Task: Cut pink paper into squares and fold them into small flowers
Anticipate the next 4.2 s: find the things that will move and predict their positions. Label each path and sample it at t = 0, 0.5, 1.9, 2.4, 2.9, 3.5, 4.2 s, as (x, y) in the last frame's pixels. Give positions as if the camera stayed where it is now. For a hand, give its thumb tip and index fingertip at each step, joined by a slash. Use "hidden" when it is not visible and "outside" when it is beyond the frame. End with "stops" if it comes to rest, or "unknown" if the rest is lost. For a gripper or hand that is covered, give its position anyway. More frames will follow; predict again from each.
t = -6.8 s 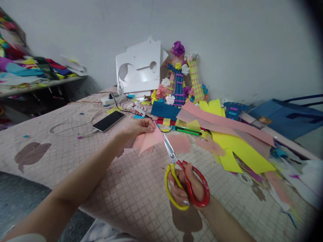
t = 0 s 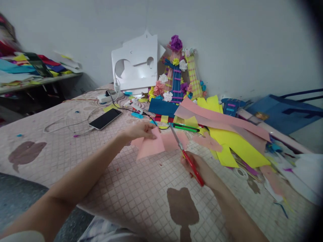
scissors with red and yellow handles: (187, 157) (186, 163) (185, 164) (194, 151) (200, 148) (203, 150) (203, 150)
pink paper piece: (151, 145) (156, 144) (174, 143) stops
pink paper piece: (136, 143) (136, 143) (136, 143) (144, 136) (144, 136) (171, 139) (174, 158)
left hand: (156, 139)/(159, 134) (160, 138)/(159, 135) (146, 123)/(144, 122) (143, 131)/(140, 125) (143, 130)/(140, 126) (161, 136)/(163, 137) (170, 150)/(165, 149)
right hand: (181, 160)/(183, 166) (186, 157)/(186, 155) (189, 170)/(189, 161) (199, 157)/(203, 154) (202, 151)/(204, 151) (187, 151)/(184, 143) (180, 151)/(182, 153)

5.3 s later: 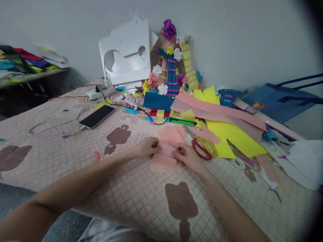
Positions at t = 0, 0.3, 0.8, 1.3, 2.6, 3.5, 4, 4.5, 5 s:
pink paper piece: (165, 158) (161, 167) (161, 170) (160, 171) (160, 172) (161, 169) (160, 154) stops
left hand: (162, 150)/(159, 151) (156, 149)/(161, 145) (157, 148)/(160, 149) (157, 153)/(158, 154) (156, 158)/(164, 154) (162, 144)/(164, 142) (165, 143)/(156, 147) (165, 145)/(160, 151) (166, 141)/(163, 142)
right hand: (172, 153)/(176, 153) (174, 154)/(174, 153) (174, 156)/(171, 156) (177, 162)/(171, 160) (170, 172)/(163, 157) (173, 154)/(175, 154) (177, 146)/(177, 148) (174, 147)/(171, 143) (173, 149)/(173, 144)

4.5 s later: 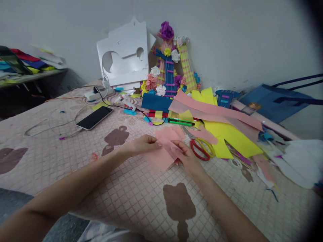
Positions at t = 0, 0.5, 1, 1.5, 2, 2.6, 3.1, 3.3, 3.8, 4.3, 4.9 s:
pink paper piece: (161, 155) (160, 156) (161, 154) (161, 155) (161, 156) (162, 161) (162, 159) (163, 156) (156, 160) (156, 158) (152, 152)
left hand: (163, 146)/(158, 152) (164, 143)/(162, 143) (160, 139)/(157, 138) (161, 134)/(156, 143) (164, 141)/(159, 145) (169, 149)/(164, 147) (165, 141)/(155, 147) (165, 143)/(156, 148) (163, 145)/(155, 150) (163, 141)/(153, 146) (158, 141)/(154, 143)
right hand: (172, 148)/(169, 144) (171, 150)/(171, 145) (172, 154)/(170, 149) (174, 155)/(170, 150) (174, 146)/(170, 149) (169, 150)/(169, 154) (170, 148)/(171, 155) (178, 143)/(172, 153) (169, 151)/(171, 158) (167, 152)/(171, 159) (198, 148)/(204, 145)

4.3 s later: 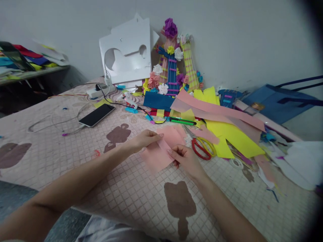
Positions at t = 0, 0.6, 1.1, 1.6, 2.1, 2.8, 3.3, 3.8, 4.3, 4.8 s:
scissors with red and yellow handles: (199, 143) (198, 143) (208, 133) (182, 145) (181, 146) (184, 148) (171, 165) stops
pink paper piece: (157, 156) (154, 150) (155, 151) (160, 158) (159, 156) (147, 142) (143, 131) (143, 132) (143, 134) (142, 135)
left hand: (166, 139)/(155, 144) (160, 140)/(156, 142) (160, 143)/(156, 145) (165, 150)/(153, 150) (165, 138)/(154, 146) (154, 133)/(152, 134) (144, 124)/(145, 125) (144, 124)/(144, 125) (145, 129)/(146, 130) (143, 129)/(144, 130)
right hand: (169, 150)/(173, 157) (200, 147)/(206, 145) (207, 141)/(204, 140) (168, 155)/(175, 151) (167, 155)/(174, 151) (177, 153)/(175, 153) (187, 157)/(161, 178) (184, 157)/(162, 179) (183, 159)/(162, 180) (182, 159)/(165, 183)

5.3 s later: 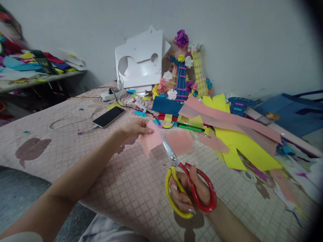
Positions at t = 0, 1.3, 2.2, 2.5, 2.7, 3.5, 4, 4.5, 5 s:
scissors with red and yellow handles: (181, 173) (181, 173) (180, 174) (180, 174) (180, 173) (180, 173) (180, 173) (180, 173) (188, 164)
pink paper piece: (150, 138) (153, 141) (154, 143) (155, 146) (156, 147) (157, 150) (158, 153) (159, 155) (156, 151)
left hand: (152, 133)/(153, 134) (153, 136)/(154, 136) (155, 138)/(155, 139) (157, 142)/(157, 141) (158, 143)/(158, 141) (159, 146)/(160, 144) (160, 149)/(162, 148) (160, 152)/(163, 150) (161, 147)/(161, 147)
right hand: (192, 165)/(176, 188) (191, 165)/(178, 190) (191, 166)/(177, 190) (191, 165)/(176, 191) (191, 164)/(176, 190) (191, 165)/(175, 188) (191, 164)/(174, 187) (192, 164)/(174, 187) (190, 162)/(180, 174)

